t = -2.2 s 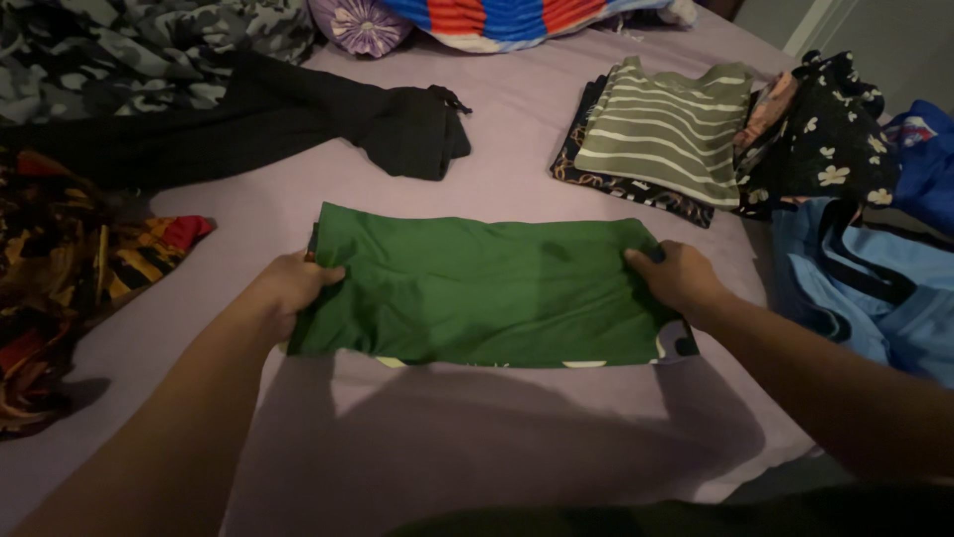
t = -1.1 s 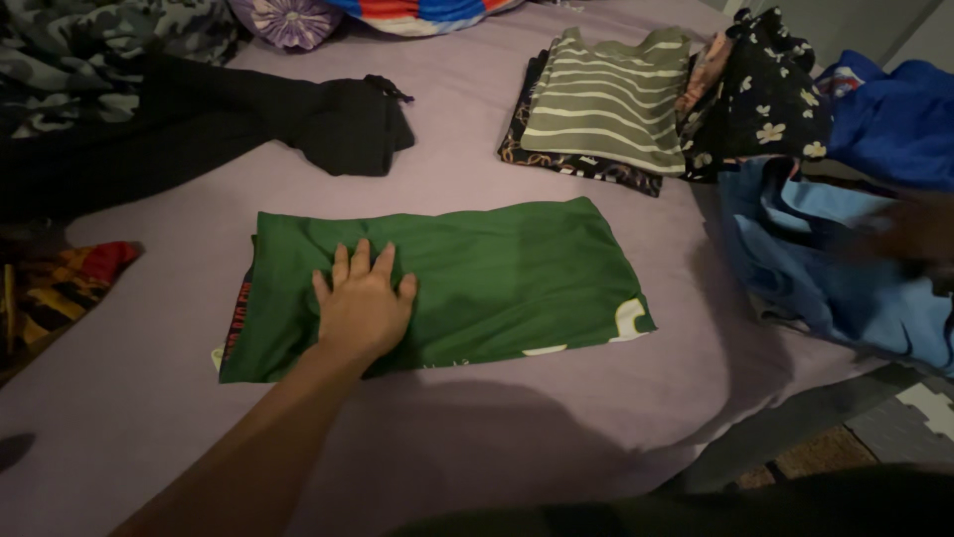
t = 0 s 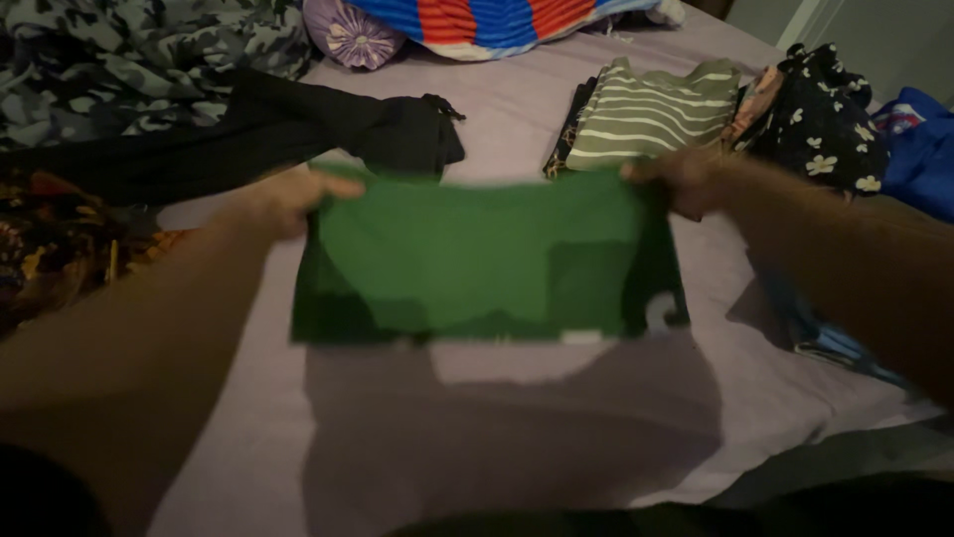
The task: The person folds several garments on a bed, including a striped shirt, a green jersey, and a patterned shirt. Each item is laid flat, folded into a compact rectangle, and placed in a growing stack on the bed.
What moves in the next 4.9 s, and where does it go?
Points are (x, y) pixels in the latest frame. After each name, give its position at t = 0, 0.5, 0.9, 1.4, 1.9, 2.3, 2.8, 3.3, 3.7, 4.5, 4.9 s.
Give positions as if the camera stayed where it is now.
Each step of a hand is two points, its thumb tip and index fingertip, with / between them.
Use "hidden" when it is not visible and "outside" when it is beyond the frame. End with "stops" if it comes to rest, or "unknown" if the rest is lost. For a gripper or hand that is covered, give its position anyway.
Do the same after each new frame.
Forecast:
green jersey: (489, 261) (518, 271) (530, 282) (699, 218) outside outside outside outside (781, 236) stops
red, black and tan patterned shirt: (67, 239) (67, 239) (67, 239) (67, 239) (67, 239) (67, 239) (67, 239) (67, 239) (67, 239) (169, 307) (451, 279)
left hand: (361, 185)/(371, 192) (357, 336)/(351, 318) (378, 259)/(358, 287) (521, 155)/(523, 161) (915, 98)/(894, 112) (827, 247)/(766, 222) (809, 234)/(800, 243) (698, 238)/(684, 258) (479, 251)/(482, 259) (448, 275)/(438, 270) (349, 253)/(317, 195)
right hand: (625, 165)/(634, 175) (728, 276)/(719, 280) (670, 243)/(683, 264) (864, 177)/(854, 190) outside outside outside outside (804, 191)/(826, 160) (434, 338)/(437, 267) (594, 214)/(600, 203)

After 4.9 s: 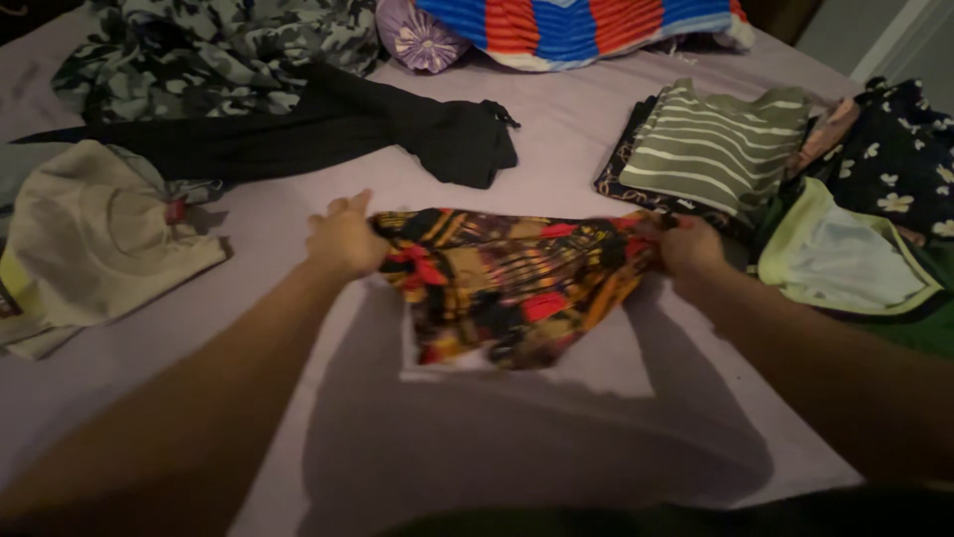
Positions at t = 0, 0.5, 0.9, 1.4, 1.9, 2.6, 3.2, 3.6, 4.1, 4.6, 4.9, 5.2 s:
red, black and tan patterned shirt: (507, 280) (504, 260) (494, 251) (493, 260) (481, 330) (451, 309) (505, 315) (474, 334) (515, 330) (463, 307) (458, 317) (459, 323)
left hand: (398, 247)/(375, 190) (361, 160)/(371, 175) (323, 193)/(289, 152) (368, 280)/(366, 248) (351, 252)/(306, 212) (249, 273)/(192, 241) (299, 270)/(233, 236) (328, 265)/(289, 228) (352, 193)/(348, 153) (295, 143)/(301, 162) (294, 219)/(297, 232) (286, 219)/(293, 229)
right hand: (637, 232)/(644, 221) (643, 221)/(636, 220) (638, 209)/(651, 181) (555, 364)/(543, 358) (639, 272)/(667, 271) (566, 300)/(581, 284) (673, 267)/(686, 237) (616, 274)/(617, 278) (628, 277)/(620, 267) (685, 176)/(697, 169) (650, 240)/(655, 258) (645, 234)/(634, 251)

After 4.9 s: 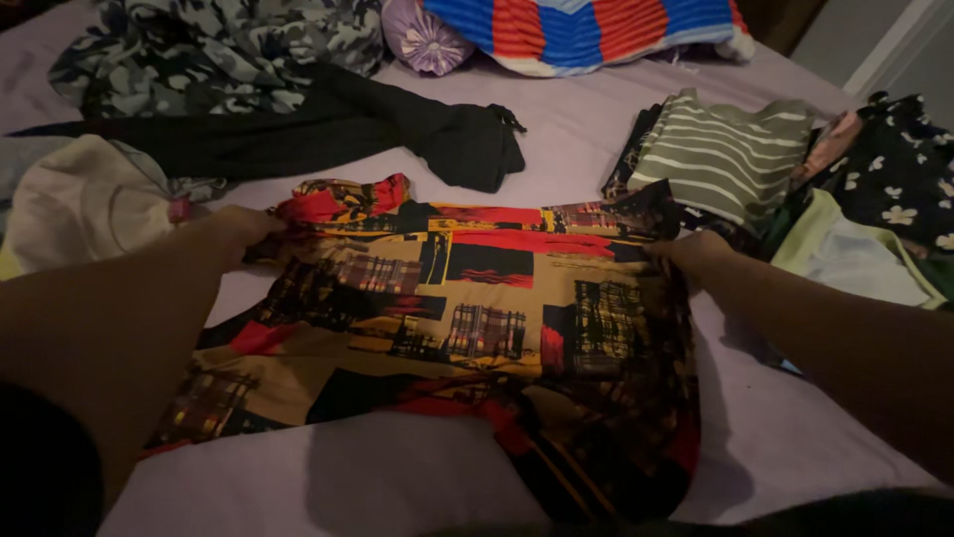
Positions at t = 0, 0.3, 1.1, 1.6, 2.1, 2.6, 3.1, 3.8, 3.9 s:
red, black and tan patterned shirt: (455, 321) (457, 327) (462, 318) (462, 319) (460, 331) (458, 331) (461, 284) (458, 321) (464, 321)
left hand: (286, 220)/(289, 233) (278, 220)/(285, 231) (257, 221)/(268, 220) (249, 202)/(272, 212) (225, 266)/(217, 283) (279, 205)/(262, 203) (212, 62)/(225, 61) (272, 192)/(275, 193) (275, 190)/(280, 193)
right hand: (647, 244)/(651, 262) (644, 239)/(632, 255) (704, 225)/(697, 231) (696, 225)/(686, 239) (692, 254)/(687, 267) (643, 223)/(642, 220) (704, 134)/(703, 122) (652, 250)/(654, 241) (662, 235)/(668, 238)

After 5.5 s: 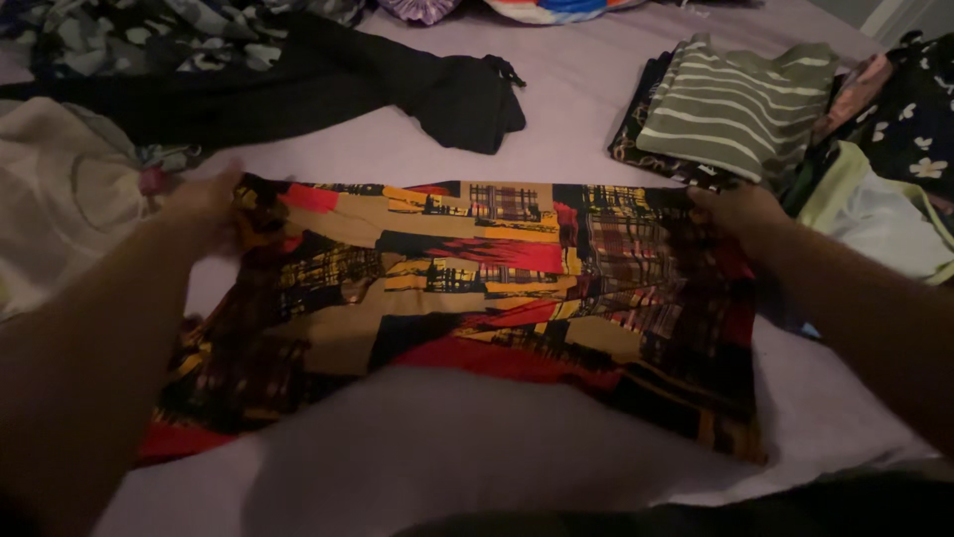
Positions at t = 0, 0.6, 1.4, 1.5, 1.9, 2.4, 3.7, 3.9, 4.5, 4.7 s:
red, black and tan patterned shirt: (477, 291) (461, 275) (479, 283) (474, 284) (474, 284) (474, 284) (488, 320) (492, 332) (487, 267) (479, 253)
left hand: (254, 182)/(252, 200) (260, 201)/(250, 176) (280, 243)/(259, 209) (327, 234)/(312, 204) (312, 229)/(286, 196) (340, 421)/(350, 339) (185, 404)/(159, 409) (131, 381)/(131, 387) (91, 262)/(127, 275) (226, 262)/(201, 276)
right hand: (694, 201)/(704, 218) (664, 193)/(694, 163) (696, 249)/(715, 220) (670, 226)/(672, 209) (668, 233)/(679, 217) (667, 440)/(639, 373) (799, 415)/(780, 370) (793, 396)/(780, 359) (754, 258)/(752, 238) (701, 228)/(723, 214)

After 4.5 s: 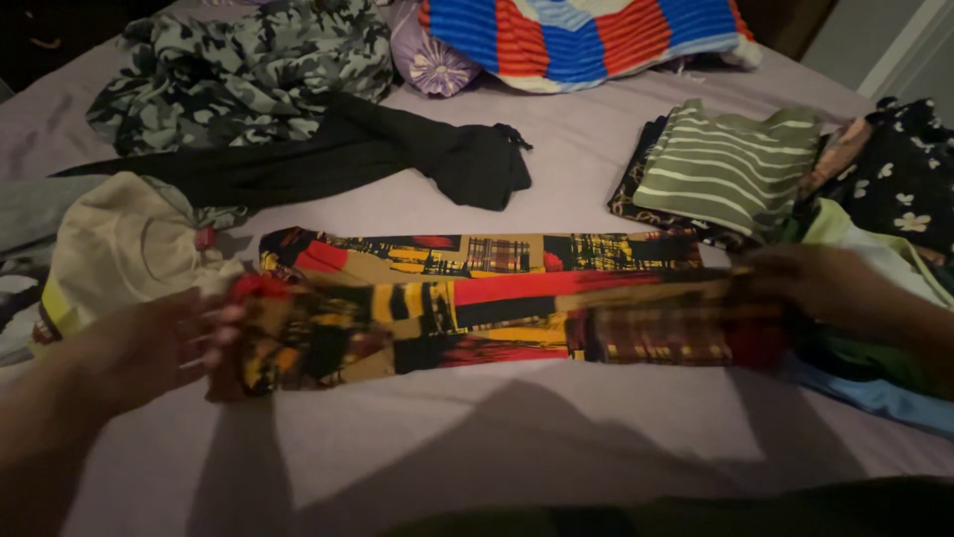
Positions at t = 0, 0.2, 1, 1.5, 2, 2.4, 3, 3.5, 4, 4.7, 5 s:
red, black and tan patterned shirt: (499, 306) (493, 293) (494, 302) (484, 301) (434, 300) (413, 304) (511, 306) (535, 304) (512, 311) (501, 318) (511, 320)
left hand: (152, 304)/(180, 316) (265, 303)/(242, 316) (289, 313)/(242, 315) (411, 326)/(386, 275) (367, 251)/(398, 263) (365, 284)/(382, 299) (504, 298)/(496, 282) (474, 254)/(465, 224) (412, 318)/(388, 251) (576, 376)/(592, 354) (598, 423)/(602, 364)
right hand: (759, 295)/(758, 276) (708, 266)/(729, 253) (692, 283)/(708, 302) (692, 287)/(721, 291) (527, 225)/(523, 235) (503, 263)/(536, 248) (621, 283)/(639, 263) (656, 259)/(669, 258) (591, 296)/(600, 303) (657, 400)/(667, 386) (638, 295)/(635, 310)

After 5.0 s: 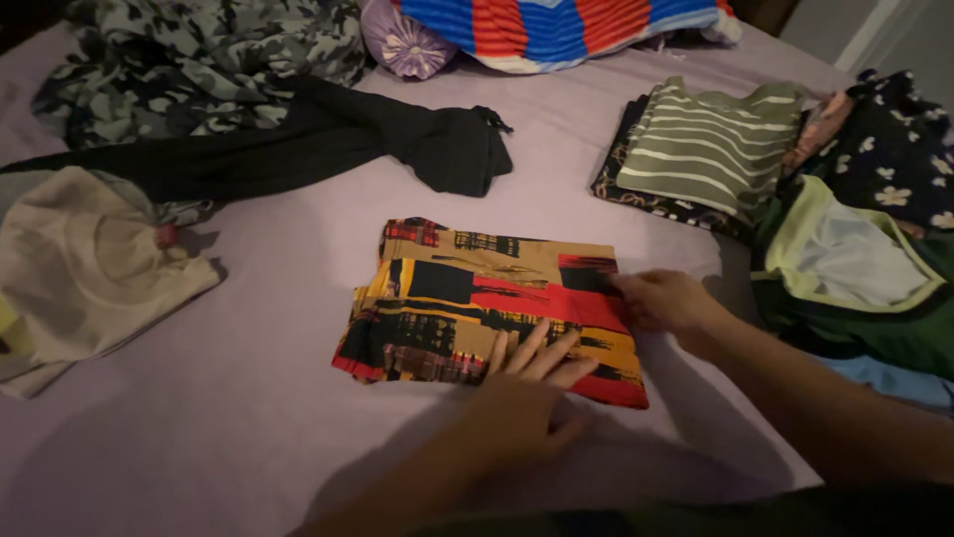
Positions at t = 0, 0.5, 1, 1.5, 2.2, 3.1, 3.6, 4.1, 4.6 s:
red, black and tan patterned shirt: (492, 310) (506, 281) (507, 274) (533, 321) (521, 290) (552, 305) (552, 306) (513, 316) (519, 302)
left hand: (581, 411)/(584, 352) (497, 265)/(536, 291) (369, 207)/(443, 190) (483, 261)/(483, 271) (513, 332)/(489, 283) (438, 236)/(423, 232) (458, 262)/(456, 261) (463, 263)/(439, 256) (619, 356)/(615, 343)
right hand: (618, 282)/(616, 297) (563, 252)/(542, 241) (671, 364)/(627, 369) (682, 312)/(666, 320) (624, 290)/(650, 269) (642, 278)/(666, 245) (627, 266)/(636, 277) (613, 298)/(633, 281) (626, 278)/(633, 287)

